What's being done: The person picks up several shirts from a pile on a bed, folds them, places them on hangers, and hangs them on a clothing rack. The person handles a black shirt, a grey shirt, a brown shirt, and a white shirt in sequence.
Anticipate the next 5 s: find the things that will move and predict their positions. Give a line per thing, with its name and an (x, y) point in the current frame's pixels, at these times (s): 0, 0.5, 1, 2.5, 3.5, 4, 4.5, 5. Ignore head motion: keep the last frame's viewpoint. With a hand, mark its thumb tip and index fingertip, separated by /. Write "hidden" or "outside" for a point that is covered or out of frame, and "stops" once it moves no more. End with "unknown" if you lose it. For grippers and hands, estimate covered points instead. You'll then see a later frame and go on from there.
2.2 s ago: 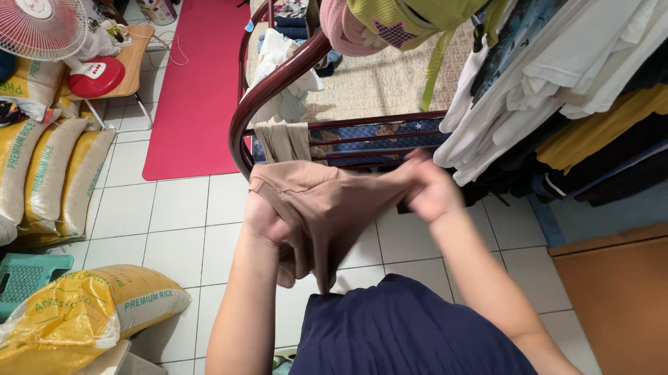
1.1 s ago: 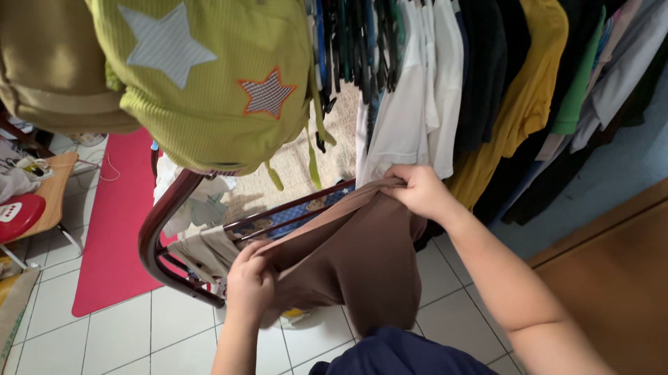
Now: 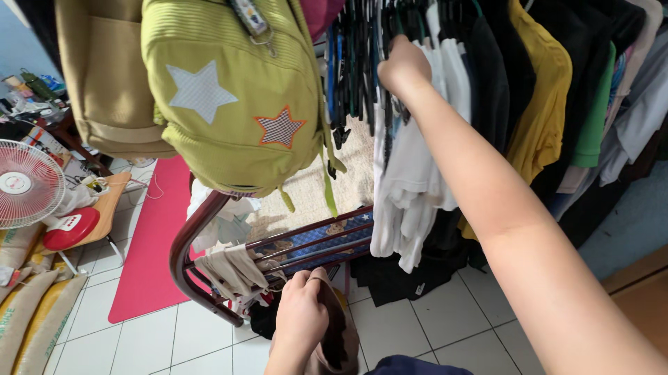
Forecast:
brown t-shirt: (336, 333) (344, 330) (343, 334) (319, 304) (344, 294) (350, 296) (356, 290) (362, 288)
black plastic hanger: hidden (410, 65) (472, 110) (336, 227) (293, 242) (320, 236) (355, 217) (360, 229)
left hand: (314, 301)/(323, 270) (311, 304)/(319, 272) (319, 293)/(328, 276) (323, 235)/(309, 233) (300, 248)/(288, 249) (321, 246)/(308, 243) (296, 242)/(294, 221) (306, 246)/(297, 229)
right hand: (391, 62)/(395, 47) (401, 49)/(404, 45) (484, 115)/(479, 104) (357, 294)/(360, 278) (382, 256)/(371, 241) (420, 249)/(415, 231) (443, 225)/(436, 214) (444, 235)/(437, 227)

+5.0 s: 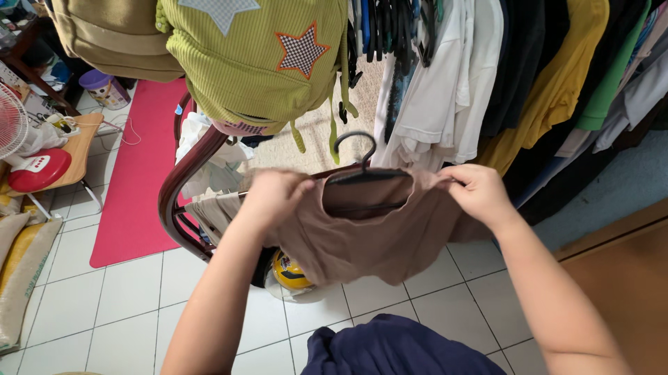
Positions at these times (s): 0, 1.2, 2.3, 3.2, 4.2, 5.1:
brown t-shirt: (365, 229) (372, 215) (361, 222) (350, 228) (365, 242) (507, 233)
black plastic hanger: (365, 173) (389, 146) (318, 165) (316, 177) (402, 176) (520, 168)
left hand: (313, 186)/(302, 170) (289, 168)/(281, 156) (308, 179)/(303, 170) (304, 189)/(299, 181) (306, 182)/(306, 168) (470, 163)/(469, 154)
right hand: (446, 182)/(440, 175) (441, 155)/(447, 148) (494, 176)/(463, 189) (497, 168)/(498, 166) (424, 186)/(434, 179) (597, 214)/(597, 205)

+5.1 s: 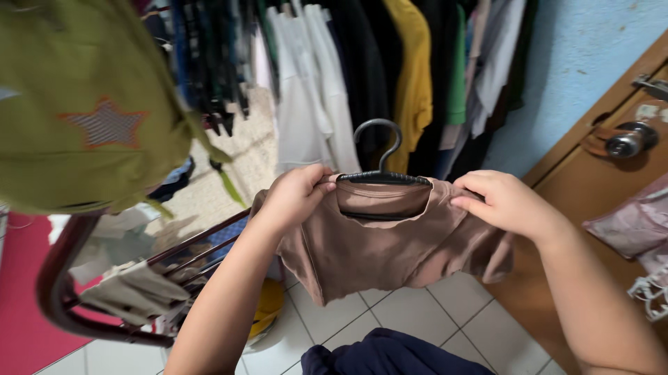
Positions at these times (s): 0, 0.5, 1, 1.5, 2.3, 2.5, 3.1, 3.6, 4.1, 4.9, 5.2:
brown t-shirt: (386, 242) (505, 229) (526, 192) (526, 192) (416, 120) (403, 109) (441, 120) (516, 184) (509, 211) (473, 131) (400, 84)
black plastic hanger: (382, 176) (513, 158) (589, 87) (615, 106) (428, 5) outside (449, 17) (625, 104) (546, 120) outside outside
bunch of white t-shirts: (311, 94) (311, 94) (311, 94) (311, 94) (260, 95) (267, 91) (330, 81) (330, 81) (330, 81) (279, 95) (264, 96)
grey shirt with navy sleeves: hidden (346, 41) (352, 29) (366, 20) outside outside outside (390, 33) (363, 91) (311, 98) (295, 83)
left hand: (334, 184)/(334, 175) (394, 100)/(379, 65) (364, 75)/(336, 53) (409, 51)/(393, 24) (294, 112)/(278, 113) (294, 136)/(277, 134) (392, 88)/(391, 78) (403, 7)/outside (368, 21)/(372, 18) (347, 112)/(348, 92) (308, 113)/(299, 103)
right hand: (456, 201)/(457, 192) (610, 187)/(612, 177) outside outside (494, 38)/(504, 40) (456, 21)/(463, 22) (506, 67)/(512, 64) outside (640, 155)/(641, 150) (573, 33)/(584, 17) outside

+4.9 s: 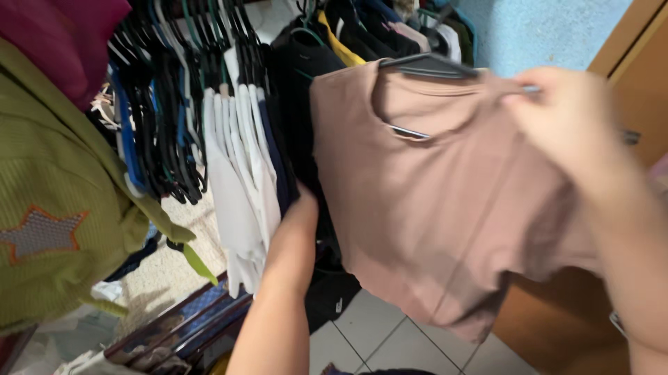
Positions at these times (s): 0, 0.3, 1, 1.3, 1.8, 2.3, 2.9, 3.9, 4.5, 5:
brown t-shirt: (438, 193) (360, 151) (319, 146) (323, 139) (346, 127) (493, 207) (478, 221) (306, 143) (296, 141) (282, 192)
black plastic hanger: (430, 65) (342, 39) (281, 28) (279, 30) (312, 21) (466, 103) (429, 145) (265, 41) (256, 42) hidden
bunch of white t-shirts: (242, 177) (229, 175) (237, 182) (219, 200) (207, 172) (236, 178) stops
grey shirt with navy sleeves: (280, 167) (263, 153) (271, 169) (262, 187) (238, 156) (252, 129) (264, 134) (273, 166) (273, 166) hidden
black t-shirt: (301, 94) (301, 94) (301, 94) (309, 97) (323, 103) (336, 109) (346, 95) (346, 95) (346, 95) hidden
left hand: (318, 173)/(317, 153) (280, 179)/(270, 169) (296, 244)/(290, 238) (330, 258)/(327, 255) (256, 120)/(237, 107) (330, 76)/(320, 73) (291, 126)/(287, 125) (341, 237)/(312, 202) (343, 305)/(331, 289) outside
right hand: (509, 100)/(515, 85) (397, 61)/(399, 56) (305, 72)/(310, 74) (313, 65)/(309, 64) (355, 63)/(348, 56) (554, 153)/(531, 145) (538, 175)/(513, 157) (285, 67)/(282, 71) (319, 185)/(319, 174) outside

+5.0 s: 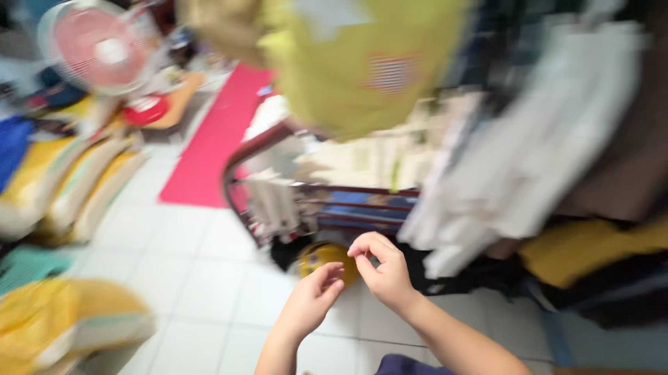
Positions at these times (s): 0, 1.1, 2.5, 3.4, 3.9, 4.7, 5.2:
small white shirt: hidden (261, 126) (189, 78) outside outside outside (470, 305)
left hand: (339, 285)/(340, 268) (166, 194)/(173, 189) (172, 63)/(190, 67) (304, 347)/outside (437, 365)/outside (473, 341)/(467, 353) (549, 301)/(598, 338)
right hand: (357, 254)/(353, 252) (274, 129)/(285, 114) (247, 97)/(254, 91) outside outside outside (539, 348)/(528, 318)

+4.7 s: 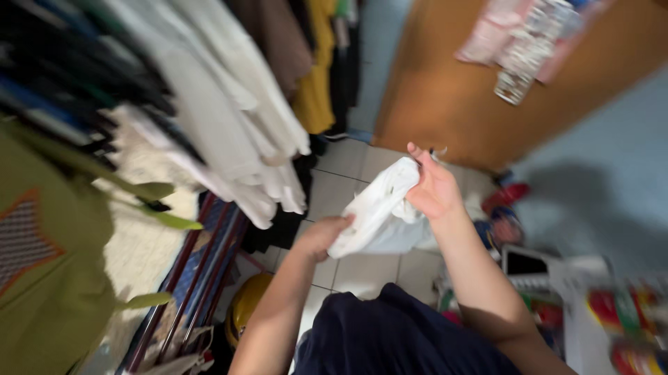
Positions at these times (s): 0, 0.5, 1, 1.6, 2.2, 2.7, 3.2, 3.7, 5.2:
small white shirt: (381, 214) (326, 209) (341, 198) (340, 245) (343, 231) (298, 221) (291, 243) (295, 285) (294, 285)
left hand: (353, 215)/(360, 220) (335, 155)/(366, 136) (324, 221)/(322, 205) (319, 226)/(322, 219) (259, 243)/(266, 216) (220, 231)/(206, 208) (204, 248)/(188, 206) (221, 296)/(187, 268) (255, 302)/(220, 270)
right hand: (424, 161)/(409, 152) (365, 168)/(344, 163) (348, 141)/(327, 158) (340, 222)/(306, 184) (335, 181)/(316, 180) (316, 129)/(315, 129) (307, 165)/(279, 154) (307, 225)/(295, 237) outside

